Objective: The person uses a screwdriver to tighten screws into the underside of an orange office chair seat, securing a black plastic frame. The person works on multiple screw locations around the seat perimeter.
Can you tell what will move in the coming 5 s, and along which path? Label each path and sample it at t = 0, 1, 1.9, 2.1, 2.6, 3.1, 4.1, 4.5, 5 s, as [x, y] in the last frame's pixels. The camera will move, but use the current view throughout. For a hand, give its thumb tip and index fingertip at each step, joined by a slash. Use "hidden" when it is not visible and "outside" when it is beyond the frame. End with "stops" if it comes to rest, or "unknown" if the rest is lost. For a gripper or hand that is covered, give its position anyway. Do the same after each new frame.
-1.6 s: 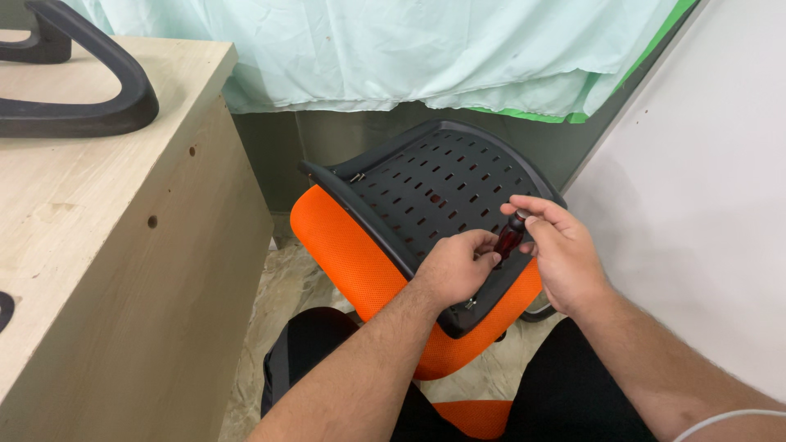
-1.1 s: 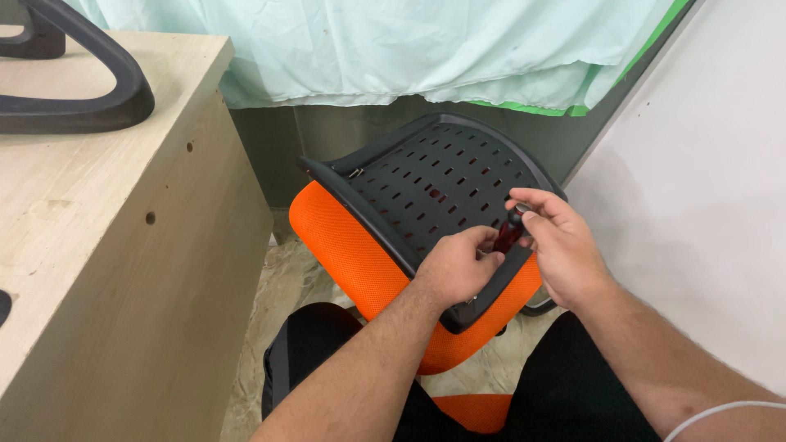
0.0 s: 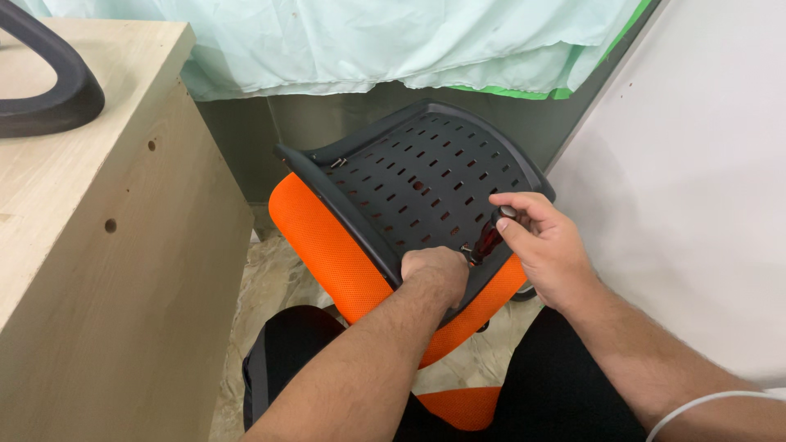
left hand: [449, 301]/[450, 285] [446, 289]/[452, 283] [447, 287]/[452, 284] [446, 284]/[450, 283] [443, 288]/[451, 284] [445, 281]/[450, 277] [444, 283]/[450, 276] [445, 284]/[452, 281] [450, 287]/[455, 278]
right hand: [501, 223]/[492, 202] [504, 219]/[495, 196] [514, 221]/[504, 193] [509, 221]/[501, 196] [510, 223]/[502, 193] [511, 219]/[504, 190] [509, 222]/[501, 190] [504, 225]/[500, 193] [507, 222]/[510, 184]

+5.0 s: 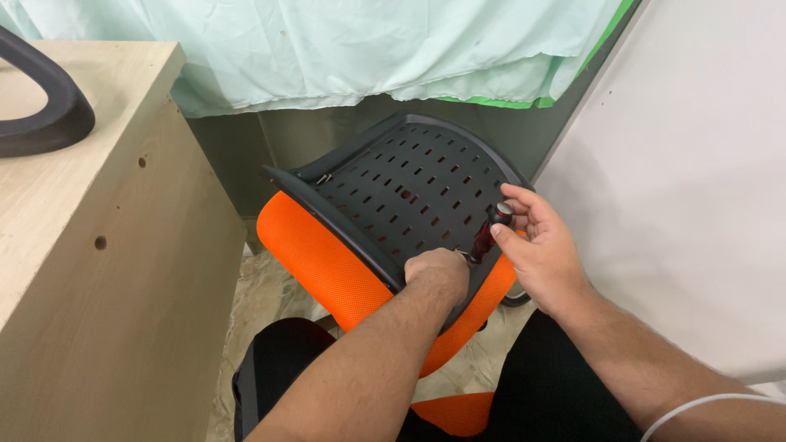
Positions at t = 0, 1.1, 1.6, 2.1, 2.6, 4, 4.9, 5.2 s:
red and black screwdriver: [485, 238] [515, 212] [417, 232] [405, 241] [457, 246] [389, 235] [404, 236] [432, 229]
black perforated plastic chair frame: [407, 195] [410, 197] [410, 197] [405, 199] [405, 195] [386, 198] stops
orange office chair seat: [341, 273] [341, 273] [376, 313] [376, 317] [419, 308] [387, 308] [394, 307] [420, 309]
small silver screw: hidden hidden hidden hidden [410, 240] [352, 229] [372, 251] [404, 255]
left hand: [444, 292]/[449, 283] [433, 263]/[430, 256] [364, 233]/[358, 218] [365, 229]/[360, 226] [408, 242]/[400, 242] [347, 234]/[345, 231] [363, 251]/[358, 253] [397, 254]/[394, 256]
right hand: [496, 226]/[499, 190] [525, 201]/[534, 174] [422, 245]/[412, 220] [407, 252]/[398, 226] [459, 256]/[455, 231] [400, 250]/[387, 224] [409, 248]/[402, 224] [436, 243]/[432, 218]

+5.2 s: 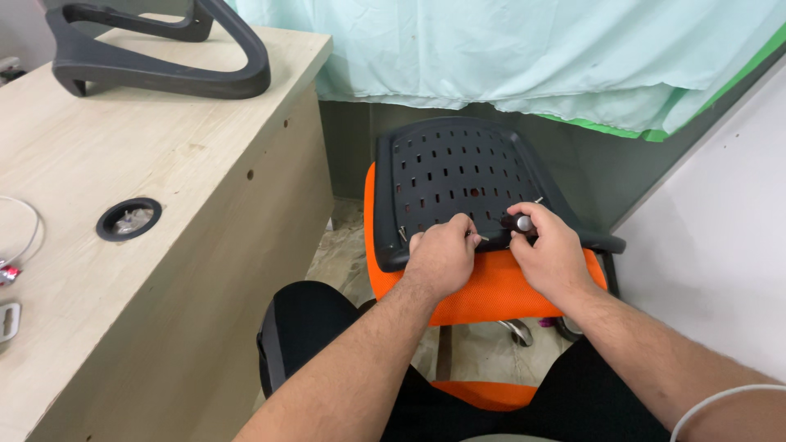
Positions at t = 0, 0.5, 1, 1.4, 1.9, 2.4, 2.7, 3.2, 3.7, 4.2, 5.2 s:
red and black screwdriver: [512, 222] [553, 234] [558, 243] [533, 244] [525, 242] [525, 242] [521, 245] [523, 247] [545, 243] [567, 228] [553, 236]
orange office chair seat: [489, 285] [505, 329] [507, 340] [486, 339] [480, 340] [409, 299] stops
small silver screw: [481, 238] [549, 250] [538, 264] [482, 294] [477, 305] [489, 294] [506, 292] [504, 292] [509, 287] [513, 283] [513, 290]
left hand: [476, 235]/[472, 238] [542, 249]/[534, 248] [532, 260]/[524, 263] [474, 293]/[478, 290] [474, 301]/[477, 301] [489, 294]/[492, 293] [512, 298]/[511, 286] [507, 299]/[504, 288] [520, 299]/[513, 290] stops
right hand: [514, 235]/[514, 212] [563, 246]/[566, 219] [570, 253]/[573, 231] [548, 252]/[553, 236] [543, 248]/[551, 231] [541, 249]/[548, 234] [538, 254]/[544, 238] [535, 255]/[542, 238] [553, 235]/[558, 222] [586, 195]/[592, 178] [561, 213]/[562, 183]

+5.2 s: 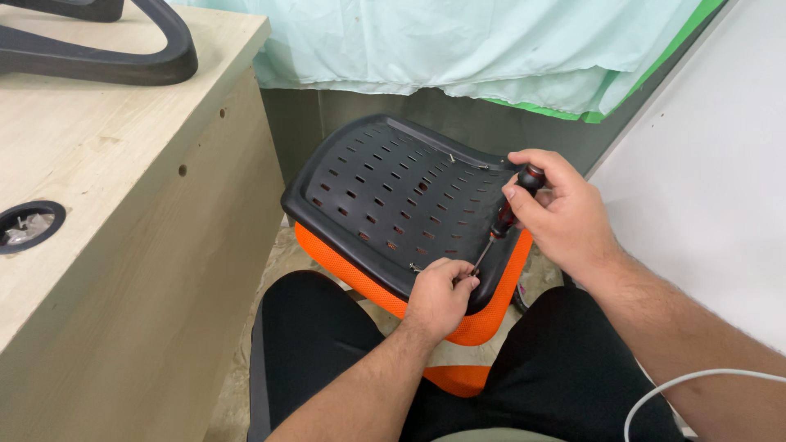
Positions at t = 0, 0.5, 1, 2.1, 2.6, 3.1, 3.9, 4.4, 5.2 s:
left hand: [476, 281]/[473, 270] [477, 283]/[471, 277] [478, 282]/[476, 274] [508, 226]/[501, 208] [504, 223]/[503, 212] [504, 231]/[494, 218] [508, 230]/[492, 211] [500, 223]/[501, 208] [502, 232]/[491, 219]
right hand: [512, 191]/[512, 162] [498, 199]/[491, 166] [517, 185]/[496, 158] [520, 178]/[503, 162] [519, 185]/[497, 176] [506, 185]/[498, 174] [509, 186]/[497, 181] [522, 180]/[490, 177] [505, 188]/[496, 174]

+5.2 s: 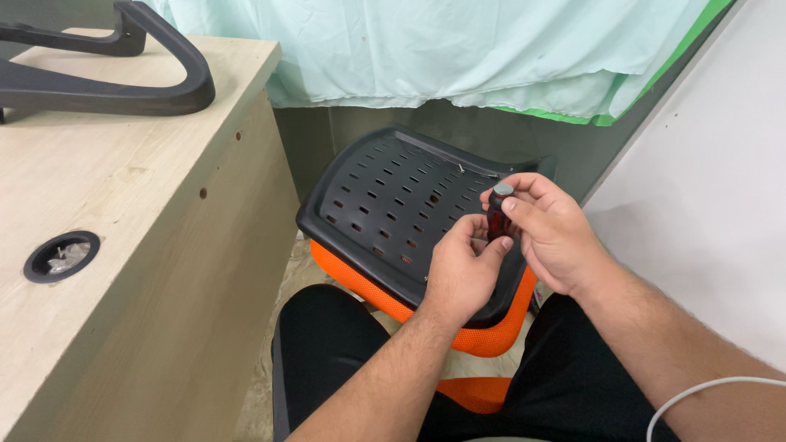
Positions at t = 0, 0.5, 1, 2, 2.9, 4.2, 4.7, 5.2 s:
left hand: [507, 242]/[497, 228] [513, 247]/[498, 224] [506, 236]/[509, 224] [504, 236]/[506, 227] [506, 239]/[509, 228] [490, 293]/[480, 292] [481, 282]/[475, 279] [483, 287]/[479, 275]
right hand: [508, 198]/[499, 185] [511, 198]/[500, 189] [529, 192]/[500, 191] [530, 191]/[506, 184] [533, 197]/[504, 186] [509, 227]/[500, 176] [515, 214]/[510, 164] [505, 199]/[495, 170]

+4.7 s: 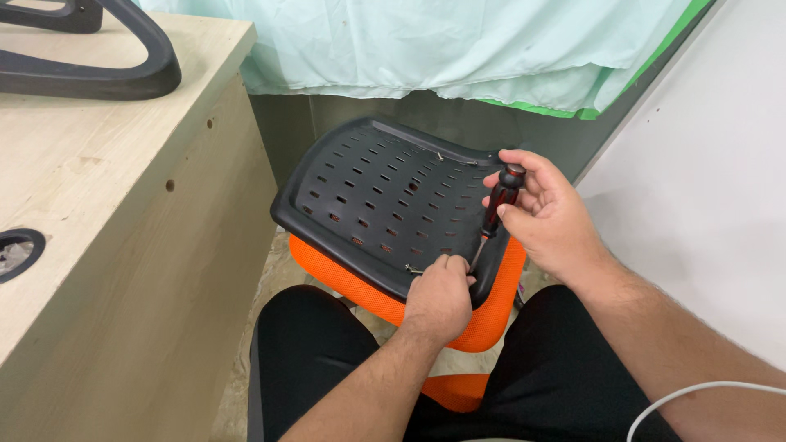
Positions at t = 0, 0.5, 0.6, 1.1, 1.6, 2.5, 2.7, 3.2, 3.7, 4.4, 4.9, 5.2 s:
left hand: [470, 278]/[464, 274] [471, 283]/[468, 270] [472, 283]/[470, 272] [496, 221]/[491, 201] [503, 226]/[492, 202] [508, 226]/[495, 207] [509, 223]/[490, 201] [498, 221]/[488, 201] [498, 223]/[488, 199] [503, 235]/[485, 206] stops
right hand: [505, 209]/[500, 157] [494, 193]/[484, 163] [515, 183]/[493, 161] [502, 180]/[487, 159] [516, 179]/[493, 177] [512, 179]/[497, 175] [517, 179]/[499, 178] [526, 181]/[496, 176] [526, 185]/[496, 177] [510, 184]/[501, 179] [512, 184]/[500, 181] [505, 188]/[497, 181]

